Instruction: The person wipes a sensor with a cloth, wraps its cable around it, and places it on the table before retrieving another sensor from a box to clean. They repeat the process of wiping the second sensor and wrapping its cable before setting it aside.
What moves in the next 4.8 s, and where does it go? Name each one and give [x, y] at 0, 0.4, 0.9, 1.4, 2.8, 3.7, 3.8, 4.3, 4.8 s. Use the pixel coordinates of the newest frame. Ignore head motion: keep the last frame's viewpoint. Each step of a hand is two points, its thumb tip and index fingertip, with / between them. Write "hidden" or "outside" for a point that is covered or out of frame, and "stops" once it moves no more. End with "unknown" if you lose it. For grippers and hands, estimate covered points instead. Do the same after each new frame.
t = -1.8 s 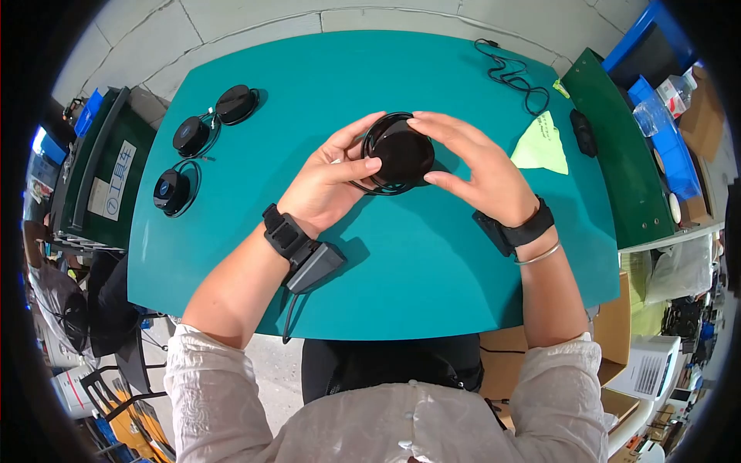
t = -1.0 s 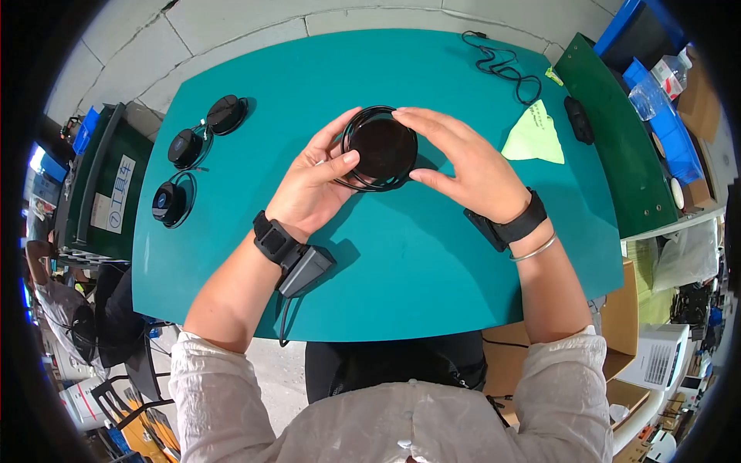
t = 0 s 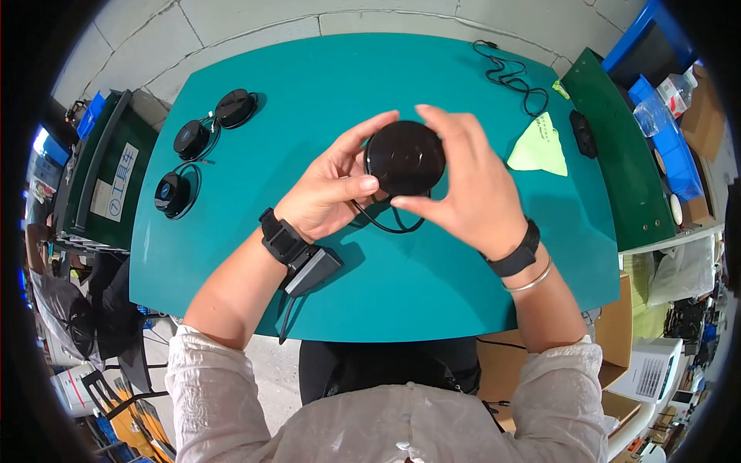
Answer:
black round sensor with cable: [405, 159] [383, 186] [405, 158] [393, 154] [375, 152] [375, 153] [374, 154] [381, 161] [397, 165]
left hand: [377, 176]/[392, 118] [354, 151]/[369, 109] [368, 176]/[384, 137] [360, 156]/[372, 124] [342, 139]/[356, 114] [350, 141]/[356, 125] [350, 140]/[357, 126] [354, 140]/[366, 137] [361, 150]/[378, 139]
right hand: [409, 197]/[429, 113] [406, 208]/[390, 135] [413, 192]/[421, 114] [416, 187]/[415, 123] [418, 188]/[411, 135] [418, 182]/[406, 133] [418, 182]/[406, 132] [419, 181]/[407, 135] [416, 193]/[415, 128]

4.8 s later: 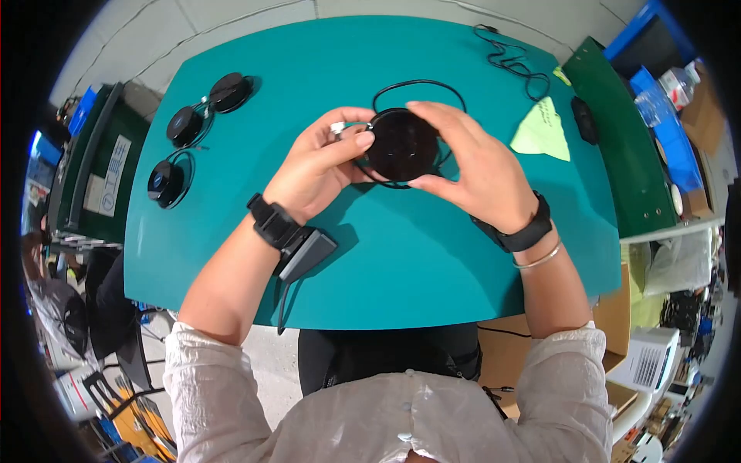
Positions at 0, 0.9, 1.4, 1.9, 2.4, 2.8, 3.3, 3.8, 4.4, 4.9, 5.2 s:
black round sensor with cable: [402, 145] [372, 114] [371, 119] [370, 125] [382, 130] [391, 133] [388, 137] [358, 158] [399, 111] [337, 100] [360, 117]
light green cloth: [541, 132] [390, 138] [389, 110] [383, 136] [404, 120] [402, 134] [405, 141] [386, 163] [398, 185] [426, 179] [452, 140]
left hand: [364, 128]/[381, 118] [335, 104]/[366, 86] [364, 125]/[376, 101] [360, 122]/[374, 85] [361, 128]/[389, 118] [402, 156]/[399, 121] [400, 156]/[394, 122] [384, 171]/[383, 118] [384, 135]/[366, 70] [317, 105]/[326, 100] [342, 116]/[348, 99]
right hand: [421, 174]/[421, 106] [414, 143]/[422, 132] [367, 192]/[347, 122] [371, 171]/[387, 75] [369, 197]/[333, 135] [402, 171]/[403, 102] [399, 171]/[403, 96] [401, 176]/[381, 130] [398, 151]/[429, 88] [424, 181]/[428, 150] [449, 145]/[460, 143]

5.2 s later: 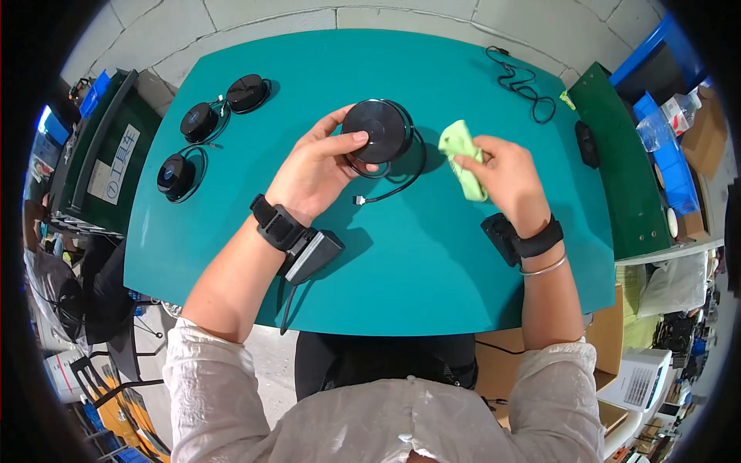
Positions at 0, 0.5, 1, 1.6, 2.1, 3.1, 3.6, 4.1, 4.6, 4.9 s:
black round sensor with cable: [377, 131] [411, 174] [416, 171] [399, 164] [365, 156] [453, 144] [423, 191] [427, 184] [393, 155] [374, 140]
light green cloth: [462, 160] [450, 157] [479, 163] [506, 168] [390, 149] [466, 130] [409, 158] [421, 155] [400, 144] [409, 133]
left hand: [361, 129]/[367, 112] [403, 179]/[406, 133] [409, 188]/[413, 136] [395, 170]/[392, 136] [405, 184]/[401, 143] [414, 166]/[434, 161] [395, 160]/[425, 155] [404, 151]/[431, 137] [371, 127]/[382, 107] [392, 152]/[392, 117]
right hand: [458, 164]/[469, 162] [464, 153]/[443, 149] [511, 127]/[499, 130] [541, 121]/[535, 138] [404, 190]/[389, 163] [438, 165]/[454, 113] [412, 207]/[408, 130] [415, 197]/[418, 135] [423, 184]/[397, 149] [411, 192]/[392, 142]

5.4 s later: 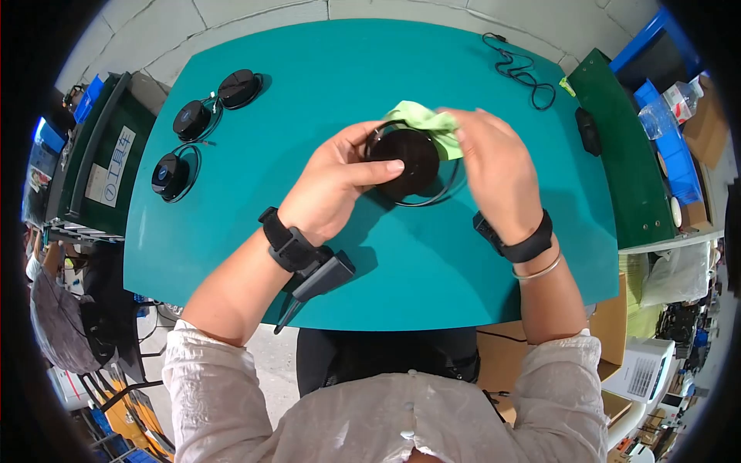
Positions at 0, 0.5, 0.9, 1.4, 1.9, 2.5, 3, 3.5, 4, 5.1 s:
black round sensor with cable: [404, 161] [399, 182] [408, 195] [387, 139] [366, 158] [281, 89] [297, 79] [361, 110] [392, 137] hidden
light green cloth: [428, 125] [410, 148] [433, 172] [438, 161] [504, 124] [474, 140] [503, 125] [470, 99] [431, 140] [401, 157]
left hand: [402, 165]/[401, 131] [403, 190]/[407, 147] [399, 209]/[406, 164] [380, 136]/[375, 111] [367, 152]/[372, 119] [254, 84]/[264, 76] [269, 82]/[275, 63] [345, 113]/[350, 93] [396, 141]/[392, 112] [350, 115]/[392, 113]
right hand: [462, 131]/[450, 117] [433, 153]/[411, 144] [431, 161]/[438, 163] [447, 140]/[450, 138] [525, 101]/[510, 86] [478, 112]/[466, 115] [522, 97]/[500, 93] [498, 107]/[486, 84] [411, 186]/[431, 109] [423, 181]/[403, 134]

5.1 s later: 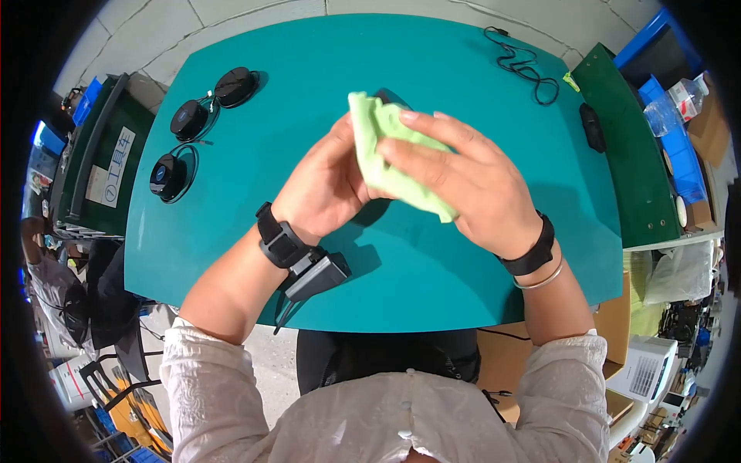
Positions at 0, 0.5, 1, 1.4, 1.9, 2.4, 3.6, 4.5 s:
black round sensor with cable: hidden [385, 135] [388, 140] [400, 165] [399, 149] [415, 141] [407, 150] [405, 151]
light green cloth: [396, 156] [471, 118] [445, 155] [475, 101] [482, 95] stops
left hand: [345, 113]/[389, 109] [347, 107]/[414, 116] [335, 101]/[397, 113] [392, 160]/[397, 135] [369, 122]/[395, 114] [379, 129]/[409, 120] [378, 138]/[387, 101] [394, 145]/[388, 100]
right hand: [421, 180]/[397, 132] [487, 130]/[479, 83] [442, 165]/[435, 121] [473, 148]/[469, 92] [447, 147]/[430, 117] [419, 192]/[439, 99] [425, 172]/[428, 104] [443, 152]/[436, 101]

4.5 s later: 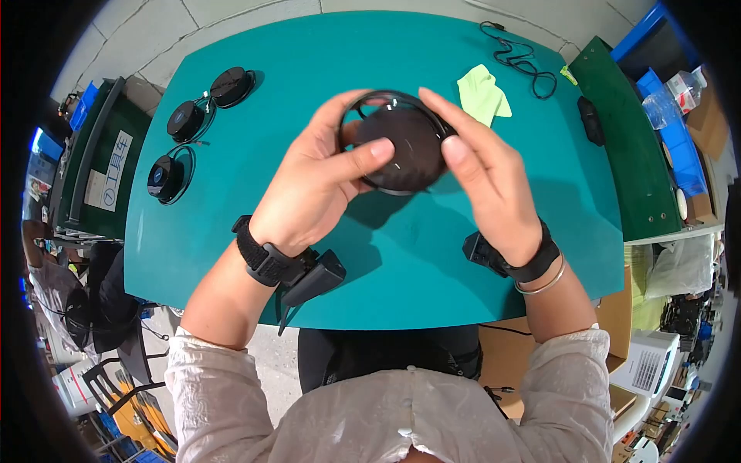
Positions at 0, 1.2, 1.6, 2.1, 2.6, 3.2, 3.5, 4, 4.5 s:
black round sensor with cable: [401, 146] [409, 138] [417, 145] [408, 158] [428, 118] [436, 111] [429, 117] [439, 112] [404, 176]
left hand: [389, 139]/[383, 95] [394, 147]/[393, 99] [353, 109]/[371, 102] [345, 112]/[361, 118] [334, 136]/[378, 111] [333, 103]/[344, 75] [327, 93]/[333, 82] [355, 133]/[373, 109] [388, 154]/[407, 127]
right hand: [439, 145]/[431, 94] [416, 166]/[430, 96] [434, 134]/[423, 111] [424, 143]/[415, 133] [447, 119]/[439, 96] [466, 103]/[440, 102] [457, 110]/[430, 111] [454, 115]/[450, 90] [410, 188]/[407, 136]

